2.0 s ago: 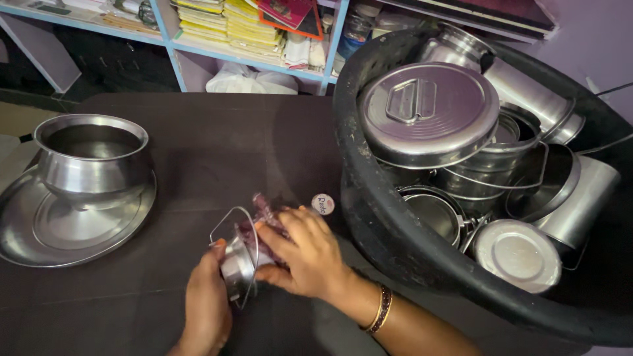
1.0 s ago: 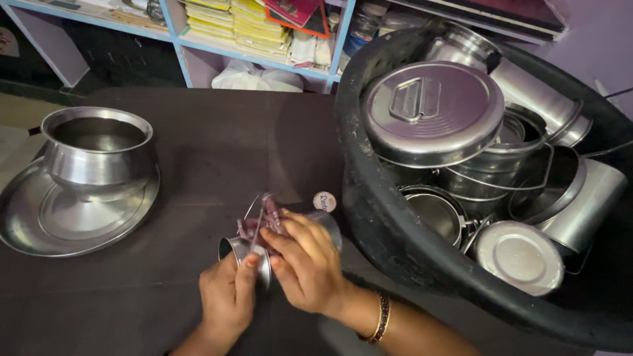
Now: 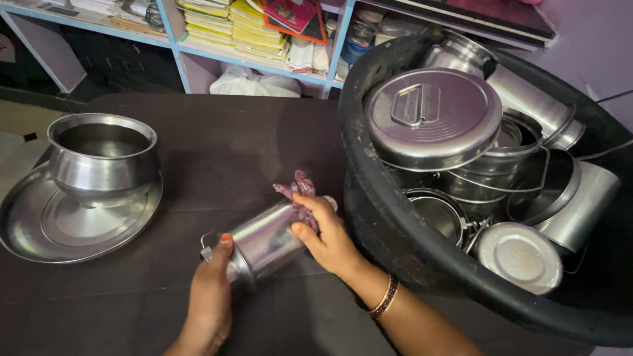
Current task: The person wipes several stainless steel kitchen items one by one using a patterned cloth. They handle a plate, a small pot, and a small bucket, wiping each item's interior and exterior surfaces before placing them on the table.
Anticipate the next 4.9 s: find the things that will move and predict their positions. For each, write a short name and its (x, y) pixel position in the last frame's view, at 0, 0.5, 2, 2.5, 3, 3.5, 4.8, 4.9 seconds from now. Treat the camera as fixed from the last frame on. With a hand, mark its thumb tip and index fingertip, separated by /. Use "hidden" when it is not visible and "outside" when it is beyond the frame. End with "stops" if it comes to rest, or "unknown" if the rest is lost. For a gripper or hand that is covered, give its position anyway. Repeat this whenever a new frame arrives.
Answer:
small steel bucket with wire handle: (261, 241) (259, 241) (276, 241) (250, 248) (238, 241) (238, 233) (262, 279) (243, 280)
purple patterned cloth: (301, 196) (311, 216) (244, 256) (306, 223) (299, 241) (312, 233) (278, 237) (293, 231)
left hand: (222, 240)/(243, 244) (221, 242)/(249, 246) (214, 243)/(236, 249) (198, 247)/(221, 248) (241, 267)/(221, 280) (190, 245)/(199, 239) (275, 326)/(244, 320) (273, 326)/(240, 316)
right hand: (294, 226)/(296, 197) (301, 211)/(299, 214) (255, 308)/(233, 296) (317, 234)/(303, 203) (296, 228)/(286, 233) (314, 244)/(312, 224) (291, 247)/(279, 235) (307, 225)/(296, 217)

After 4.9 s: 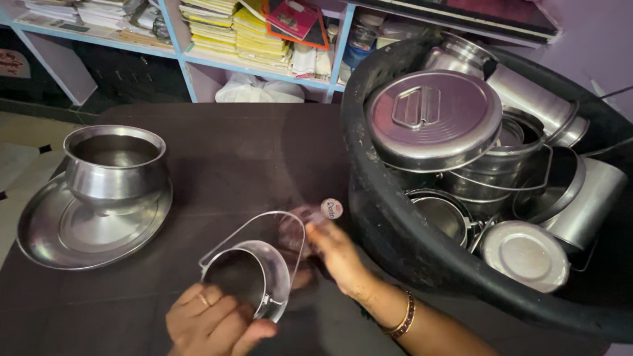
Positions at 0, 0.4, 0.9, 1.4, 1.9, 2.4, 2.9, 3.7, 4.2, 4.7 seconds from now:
small steel bucket with wire handle: (249, 279) (271, 283) (307, 253) (296, 257) (264, 249) (280, 225) (284, 252) (282, 248) (287, 253) (272, 249)
purple patterned cloth: (298, 231) (317, 287) (321, 243) (322, 246) (319, 262) (316, 278) (313, 294) (311, 285) (310, 280) (301, 257)
left hand: (279, 322)/(247, 314) (298, 331)/(268, 317) (301, 297)/(272, 234) (286, 298)/(280, 240) (240, 281)/(266, 229) (295, 303)/(306, 249) (269, 285)/(277, 226) (273, 296)/(254, 212) (293, 282)/(283, 235) (273, 288)/(256, 218)
right hand: (311, 225)/(300, 217) (330, 313)/(343, 294) (313, 300)/(344, 270) (319, 277)/(321, 260) (271, 302)/(271, 282) (306, 241)/(296, 233) (307, 267)/(284, 264) (279, 295)/(304, 279) (285, 296)/(293, 276) (338, 283)/(325, 244)

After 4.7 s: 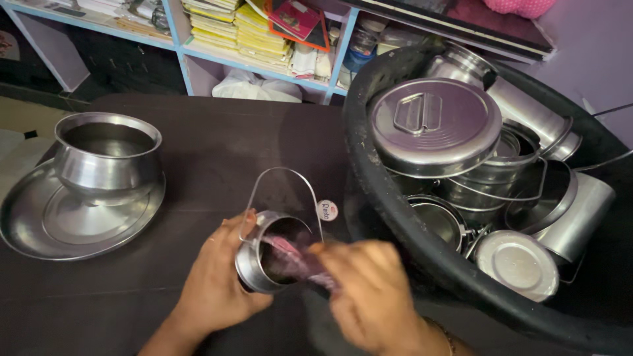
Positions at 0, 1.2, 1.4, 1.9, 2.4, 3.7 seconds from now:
small steel bucket with wire handle: (269, 251) (261, 238) (262, 238) (297, 251) (265, 230) (248, 241)
purple patterned cloth: (300, 261) (305, 258) (318, 228) (258, 268) (256, 263) (303, 242)
left hand: (268, 291)/(254, 219) (278, 278)/(245, 218) (283, 277)/(238, 209) (296, 299)/(289, 249) (274, 283)/(235, 212) (266, 267)/(204, 234)
right hand: (336, 288)/(325, 248) (346, 280)/(333, 269) (353, 255)/(340, 232) (287, 311)/(266, 298) (269, 300)/(264, 286) (304, 252)/(308, 242)

